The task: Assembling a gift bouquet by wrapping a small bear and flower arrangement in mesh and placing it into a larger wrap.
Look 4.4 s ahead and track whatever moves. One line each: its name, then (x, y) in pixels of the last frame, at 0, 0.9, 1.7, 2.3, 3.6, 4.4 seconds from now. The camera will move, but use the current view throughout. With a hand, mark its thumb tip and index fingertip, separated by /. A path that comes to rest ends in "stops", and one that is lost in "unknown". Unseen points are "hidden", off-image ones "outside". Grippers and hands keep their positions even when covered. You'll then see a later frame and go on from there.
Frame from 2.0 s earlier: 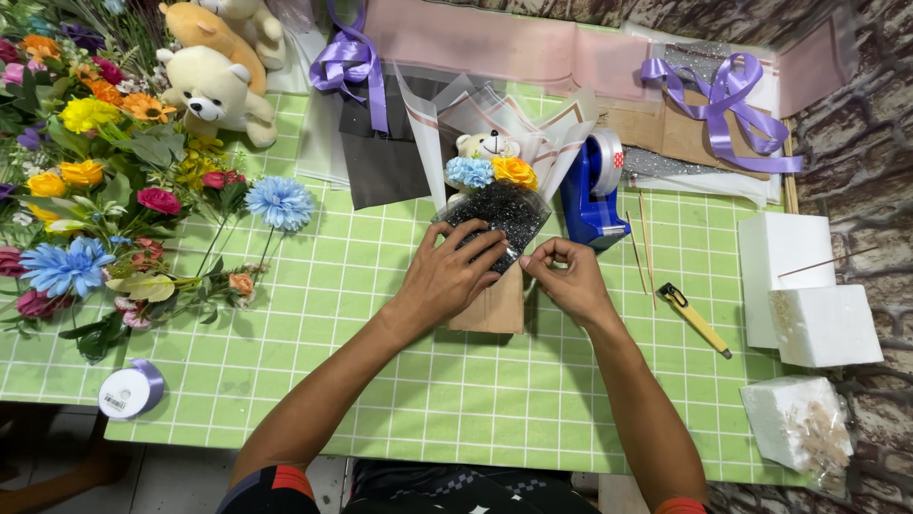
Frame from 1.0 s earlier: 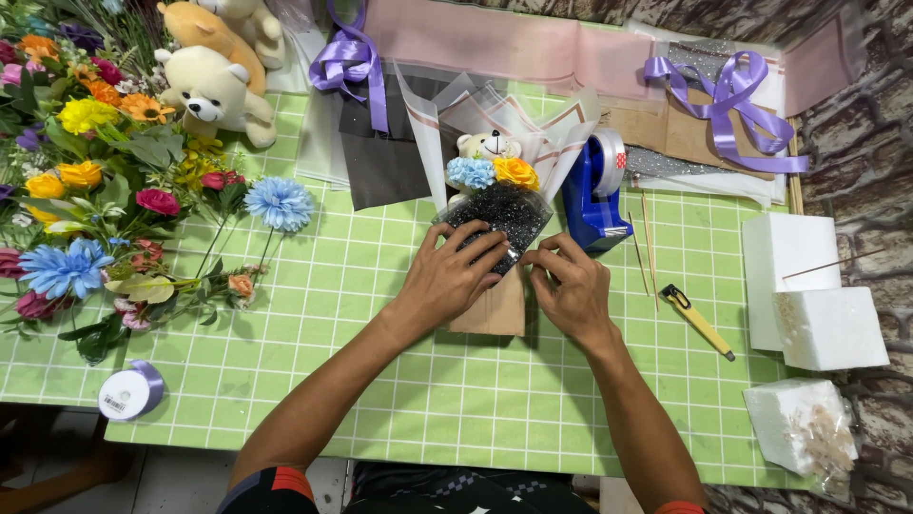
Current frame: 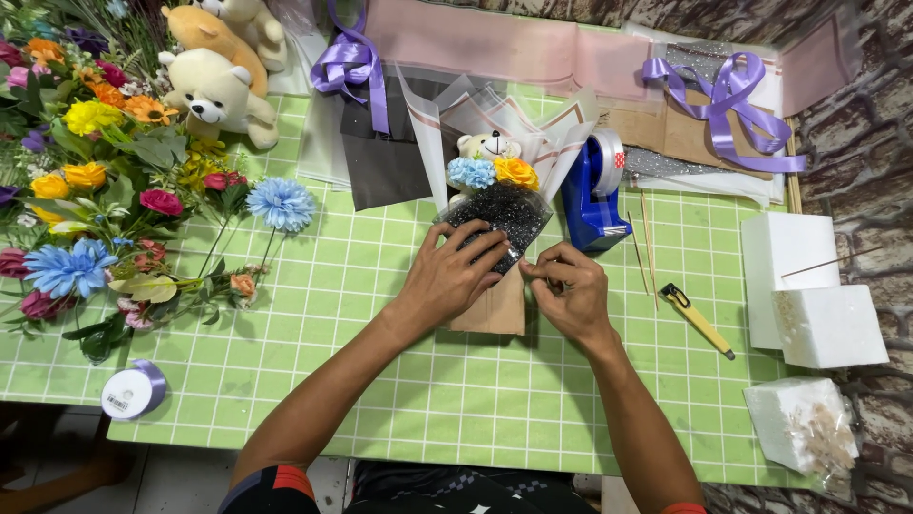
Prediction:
left hand: (504, 276)/(506, 248) (504, 275)/(506, 247) (503, 275)/(507, 247) (504, 276)/(507, 247) (487, 267)/(458, 228) (461, 264)/(460, 242)
right hand: (533, 271)/(521, 270) (548, 272)/(526, 262) (541, 275)/(523, 266) (539, 269)/(525, 263) (515, 260)/(503, 243) (476, 293)/(520, 229)

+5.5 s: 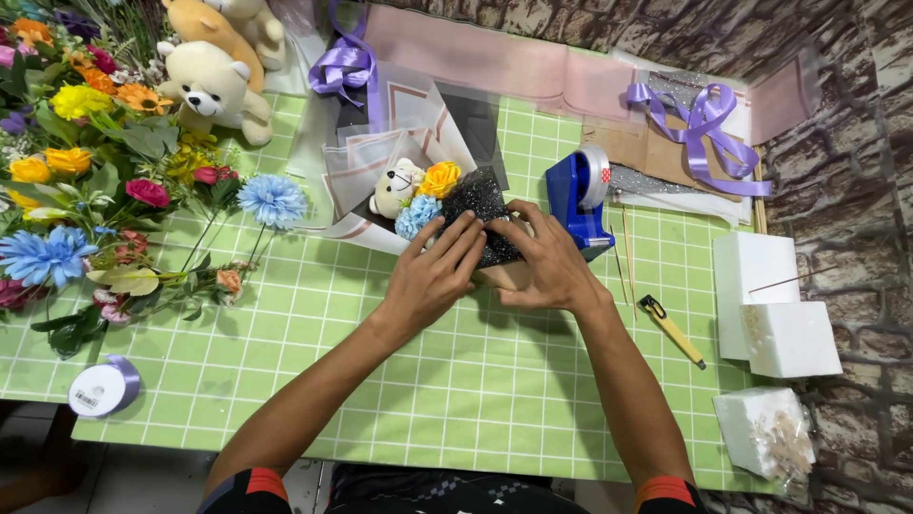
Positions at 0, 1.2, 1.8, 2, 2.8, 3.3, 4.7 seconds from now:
left hand: (468, 284)/(484, 238) (473, 244)/(487, 234) (474, 246)/(484, 237) (473, 246)/(483, 237) (477, 244)/(471, 255) (477, 245)/(470, 253) (474, 248)/(481, 239)
right hand: (501, 293)/(489, 226) (596, 205)/(576, 220) (617, 219)/(606, 237) (623, 246)/(613, 264) (567, 249)/(562, 273) (490, 242)/(485, 268) (493, 265)/(498, 292)

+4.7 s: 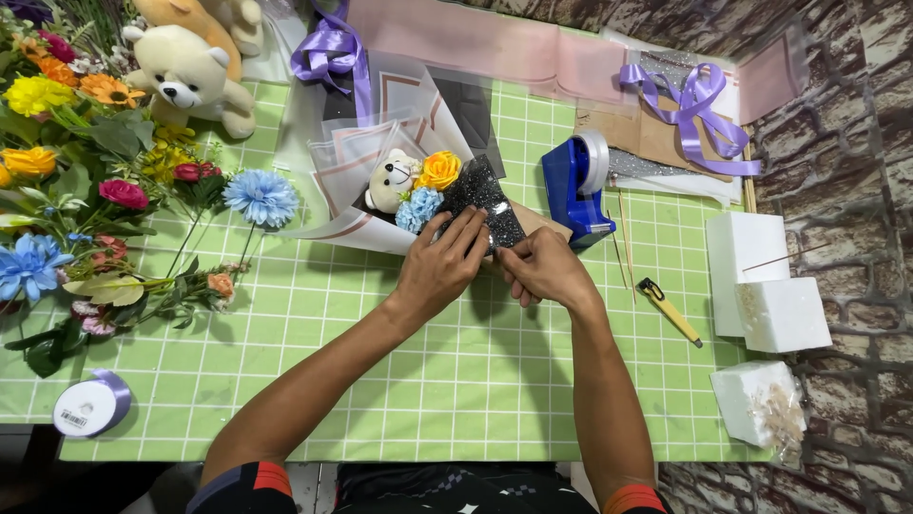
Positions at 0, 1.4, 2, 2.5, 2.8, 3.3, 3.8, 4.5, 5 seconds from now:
right hand: (498, 256)/(504, 283) (509, 273)/(509, 269) (509, 270)/(511, 272) (502, 270)/(505, 275) (500, 271)/(503, 273) (514, 263)/(505, 257) (502, 272)/(497, 254) (508, 270)/(499, 260) (501, 270)/(494, 239)

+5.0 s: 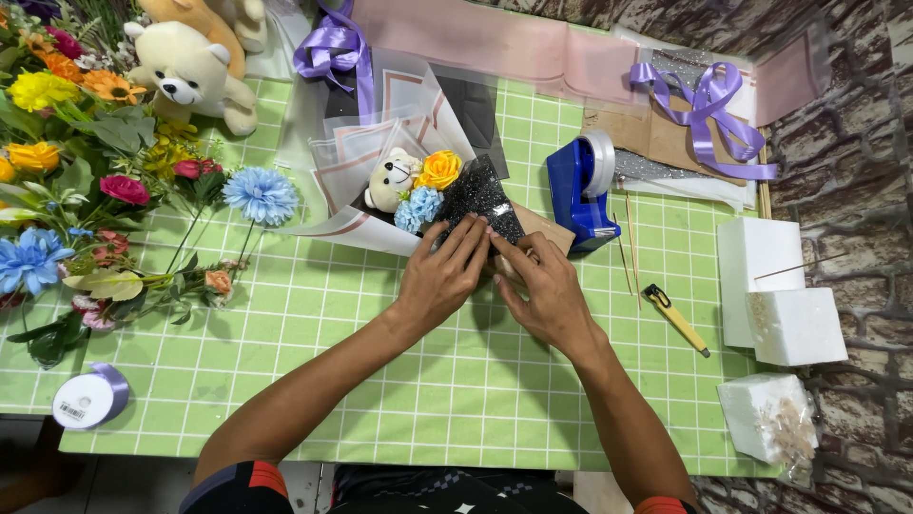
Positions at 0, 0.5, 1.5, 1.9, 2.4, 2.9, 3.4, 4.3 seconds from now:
right hand: (500, 273)/(493, 242) (500, 274)/(498, 267) (501, 274)/(496, 259) (498, 275)/(494, 259) (503, 287)/(506, 281) (499, 286)/(505, 275) (509, 288)/(513, 280) (514, 278)/(519, 268)

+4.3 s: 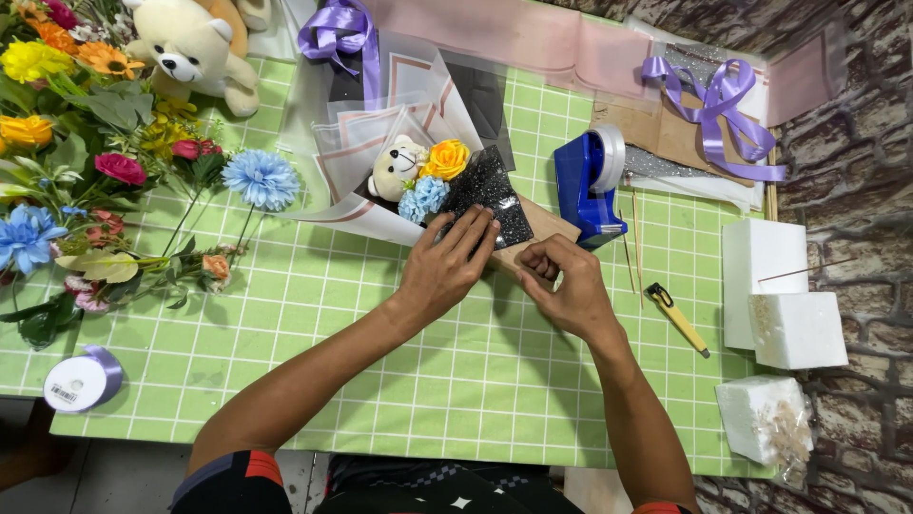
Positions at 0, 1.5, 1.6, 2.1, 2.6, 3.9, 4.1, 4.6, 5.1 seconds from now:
teddy bear and flower bouquet: (444, 193) (442, 193) (442, 193) (443, 193) (442, 194) (442, 192) (442, 193) (481, 197) (483, 216)
left hand: (483, 241)/(496, 228) (483, 243)/(495, 230) (483, 242)/(496, 229) (484, 242)/(495, 229) (483, 242)/(496, 229) (484, 242)/(495, 228) (483, 243)/(493, 228) (464, 252)/(486, 241) (454, 265)/(406, 216)
right hand: (518, 273)/(523, 262) (509, 262)/(523, 263) (509, 262)/(525, 262) (512, 265)/(523, 264) (508, 267)/(524, 262) (518, 283)/(522, 262) (514, 273)/(549, 203) (491, 291)/(550, 239) (500, 276)/(553, 222)

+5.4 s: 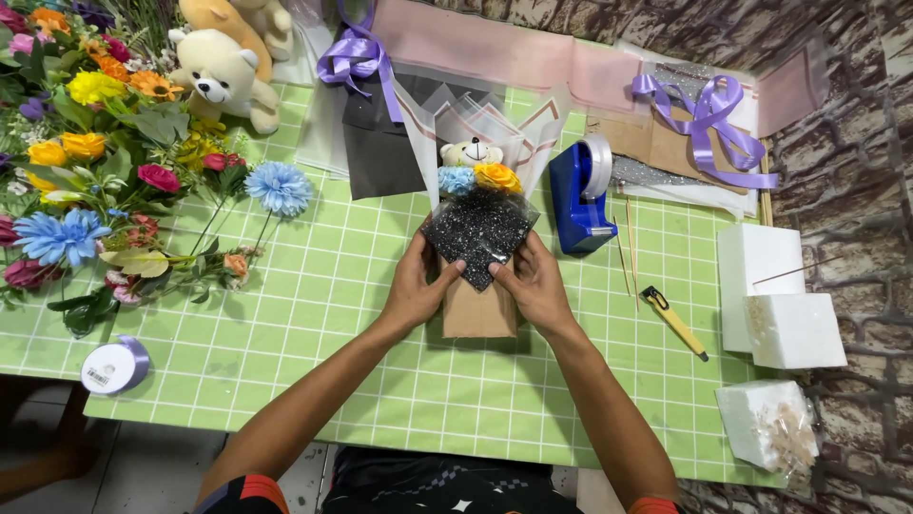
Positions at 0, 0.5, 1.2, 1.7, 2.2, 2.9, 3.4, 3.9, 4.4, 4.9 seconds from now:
teddy bear and flower bouquet: (478, 217) (475, 214) (464, 211) (461, 211) (454, 213) stops
left hand: (467, 263)/(441, 212) (461, 260)/(445, 241) (460, 256)/(424, 231) (478, 261)/(505, 223) (474, 260)/(494, 229) stops
right hand: (487, 266)/(506, 215) (484, 279)/(509, 218) (496, 279)/(521, 208) (497, 286)/(513, 228) (485, 286)/(512, 235) (607, 210)/(597, 213) (608, 231)/(601, 237) (610, 248)/(608, 255) (608, 259)/(601, 252) (508, 224)/(520, 211)

